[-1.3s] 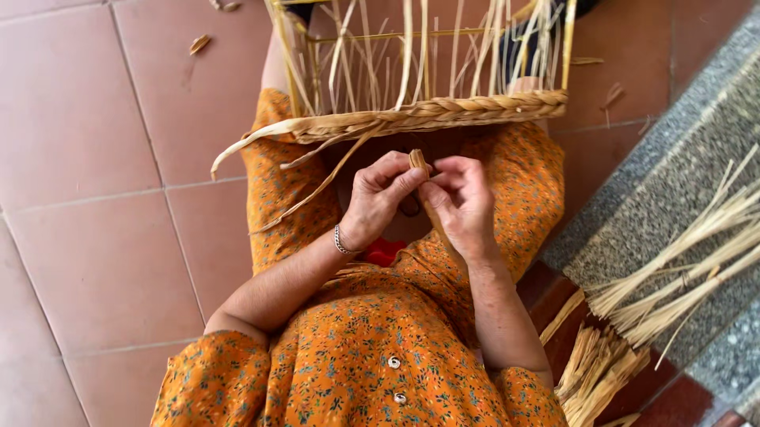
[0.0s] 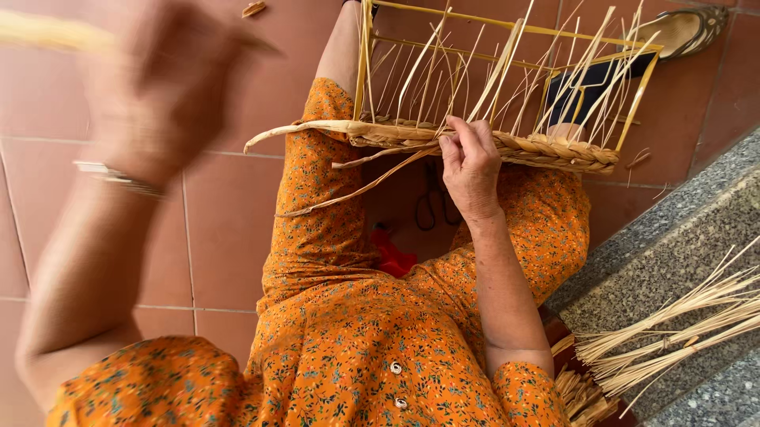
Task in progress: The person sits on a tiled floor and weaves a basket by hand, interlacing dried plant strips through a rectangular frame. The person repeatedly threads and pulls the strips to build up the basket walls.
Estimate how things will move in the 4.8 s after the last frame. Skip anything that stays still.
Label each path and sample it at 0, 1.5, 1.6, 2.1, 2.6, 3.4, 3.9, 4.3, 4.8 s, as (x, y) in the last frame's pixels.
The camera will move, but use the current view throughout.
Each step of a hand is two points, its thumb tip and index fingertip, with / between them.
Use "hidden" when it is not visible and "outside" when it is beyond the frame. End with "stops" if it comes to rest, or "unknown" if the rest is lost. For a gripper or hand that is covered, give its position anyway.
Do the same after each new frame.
pale dried plant strip with bent tip: (83, 36) (305, 131) (300, 131) (288, 131) (310, 109) (302, 134) (296, 157) (295, 154) (299, 161)
left hand: (283, 88)/(284, 79) (396, 129)/(400, 129) (396, 148)/(408, 145) (375, 132)/(367, 83) (405, 137)/(404, 127) (412, 145)/(409, 133) (377, 146)/(389, 131) (375, 114)/(372, 87) (402, 107)/(391, 112)
right hand: (443, 138)/(449, 122) (423, 122)/(424, 123) (421, 121)/(421, 124) (415, 136)/(417, 132) (420, 142)/(426, 140) (417, 121)/(424, 120) (409, 112)/(401, 108) (414, 129)/(413, 123) (417, 119)/(418, 111)

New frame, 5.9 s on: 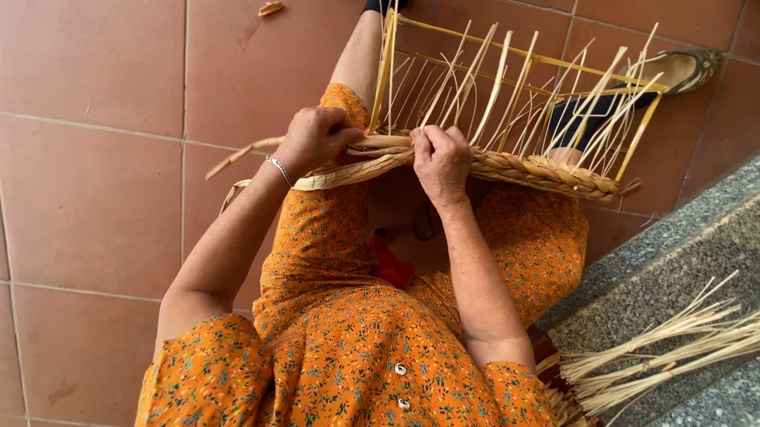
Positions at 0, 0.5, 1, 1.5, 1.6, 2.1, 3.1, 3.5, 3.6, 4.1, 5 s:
pale dried plant strip with bent tip: (315, 181) (299, 182) (261, 120) (322, 118) (324, 132) (310, 135) (288, 149) (305, 132) (302, 131) (292, 127) (352, 189)
left hand: (360, 133)/(348, 130) (351, 182)/(358, 167) (358, 126)/(369, 110) (417, 114)/(402, 100) (396, 108)/(392, 109) (382, 143)/(385, 119) (337, 147)/(324, 133) (374, 178)/(378, 149) (362, 162)/(369, 146) (382, 122)/(388, 106) (389, 103)/(399, 106)
right hand: (410, 123)/(414, 131) (410, 118)/(405, 114) (406, 146)/(406, 137) (413, 132)/(411, 128) (411, 132)/(409, 128) (395, 139)/(401, 136) (407, 122)/(418, 113) (398, 118)/(390, 115) (398, 134)/(393, 125) (397, 115)/(405, 115) (392, 129)/(387, 126)

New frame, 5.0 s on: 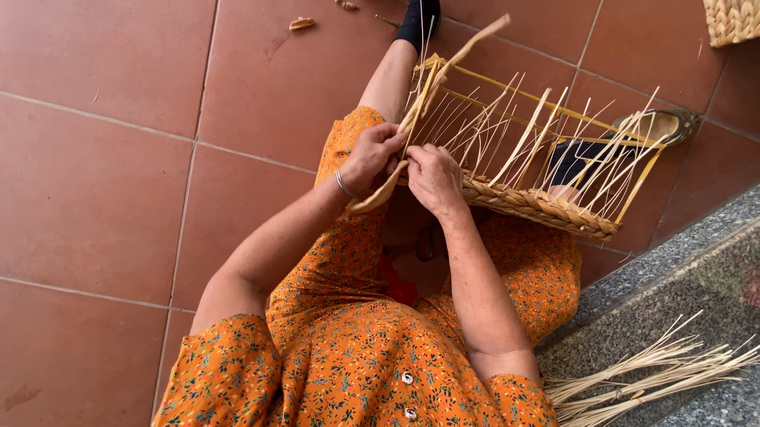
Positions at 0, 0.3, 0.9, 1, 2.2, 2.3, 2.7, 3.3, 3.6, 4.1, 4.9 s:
woven basket on yellow rectangular frame: (526, 151) (525, 153) (523, 154) (525, 155) (524, 157) (523, 155) (519, 154) (525, 153) (521, 166) (557, 148) (533, 116)
pale dried plant strip with bent tip: (362, 206) (312, 243) (300, 248) (307, 248) (318, 214) (325, 210) (293, 185) (279, 123) (318, 126) (392, 75) (464, 113)
left hand: (409, 128)/(416, 132) (388, 138)/(385, 137) (378, 126)/(377, 146) (387, 133)/(385, 142) (307, 118)/(256, 79) (352, 152)/(325, 120) (369, 172)/(361, 171) (387, 131)/(376, 97) (329, 174)/(328, 170) (391, 151)/(376, 124) (426, 164)/(427, 124)
right hand: (408, 153)/(403, 149) (414, 148)/(416, 133) (396, 147)/(404, 131) (388, 140)/(402, 139) (440, 177)/(438, 169) (422, 165)/(417, 157) (424, 155)/(418, 147) (398, 141)/(403, 139) (393, 136)/(399, 134) (449, 91)/(468, 95) (588, 197)/(602, 176)

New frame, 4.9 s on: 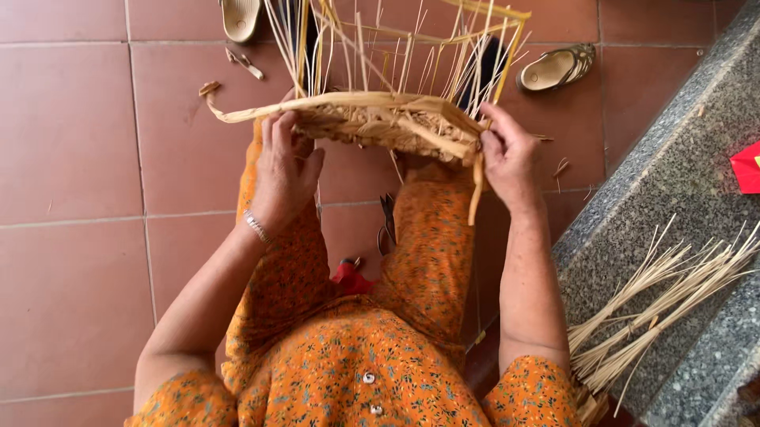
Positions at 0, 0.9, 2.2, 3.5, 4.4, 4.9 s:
woven basket on yellow rectangular frame: (392, 77) (392, 94) (392, 101) (394, 100) (394, 104) (387, 105)
pale dried plant strip with bent tip: (344, 100) (361, 112) (322, 199) (318, 181) (298, 213) (283, 220)
left hand: (318, 151)/(297, 113) (450, 137)/(448, 121) (382, 178)/(384, 170) (429, 134)/(426, 137) (408, 168)/(401, 157) (394, 183)/(382, 181)
right hand: (484, 133)/(485, 109) (471, 145)/(472, 141) (456, 144)/(472, 124) (449, 158)/(449, 147) (429, 160)/(434, 156) (440, 158)/(445, 162)

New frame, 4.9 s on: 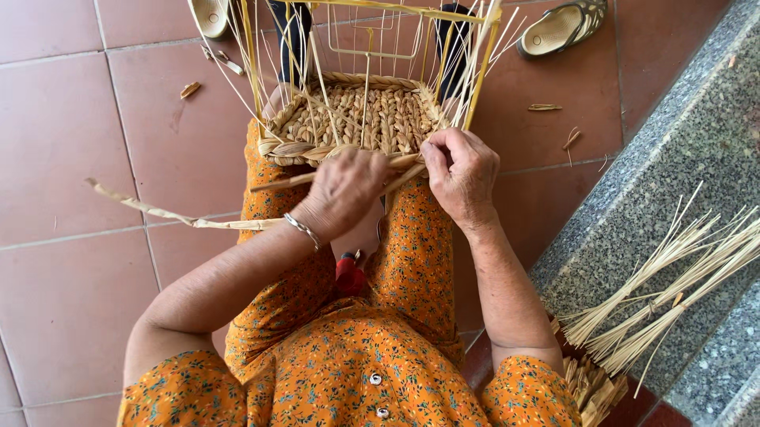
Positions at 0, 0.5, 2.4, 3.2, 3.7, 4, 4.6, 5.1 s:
woven basket on yellow rectangular frame: (366, 85) (384, 120) (386, 67) (380, 66) (374, 73) (373, 77) stops
pale dried plant strip with bent tip: (261, 224) (297, 227) (286, 197) (246, 210) (250, 216) (229, 179) (273, 133) (316, 30)
long tan dried plant strip: hidden hidden hidden (228, 160) (234, 169) (236, 174) (239, 182) (240, 227)
left hand: (383, 171)/(371, 169) (344, 165)/(313, 169) unknown
right hand: (427, 141)/(434, 145) (467, 208)/(473, 205) (487, 141)/(489, 110) (441, 151)/(445, 147) (431, 135)/(450, 97) (423, 128)/(411, 118) (417, 146)/(417, 140) (415, 141)/(416, 132)

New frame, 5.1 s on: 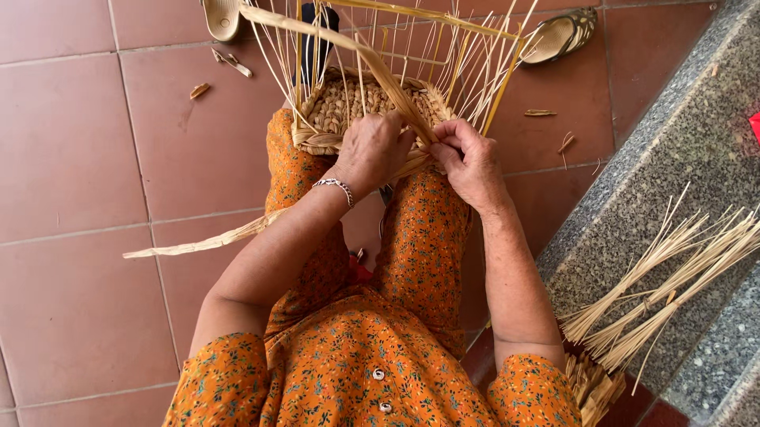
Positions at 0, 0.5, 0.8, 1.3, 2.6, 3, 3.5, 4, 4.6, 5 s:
pale dried plant strip with bent tip: (350, 45) (330, 122) (294, 131) (291, 188) (297, 152) (294, 167) (284, 177) (281, 189) (274, 204) (282, 207)
long tan dried plant strip: (273, 218) (305, 273) (333, 246) (326, 249) (208, 104) (329, 45) (428, 11) (505, 52) (485, 49) (484, 50)
left hand: (410, 134)/(397, 135) (408, 167)/(420, 163) (371, 145)/(367, 128) (358, 160)/(344, 165) (391, 148)/(394, 132) (388, 125)/(392, 120) (395, 103)/(404, 77) (353, 143)/(357, 135) (357, 161)/(360, 163) (352, 148)/(354, 155)
right hand: (433, 144)/(434, 136) (424, 142)/(426, 140) (414, 152)/(420, 146) (423, 134)/(430, 143) (405, 154)/(406, 141) (414, 131)/(420, 116) (394, 141)/(398, 138) (398, 143)/(406, 128) (393, 129)/(404, 115) (390, 122)/(402, 117)

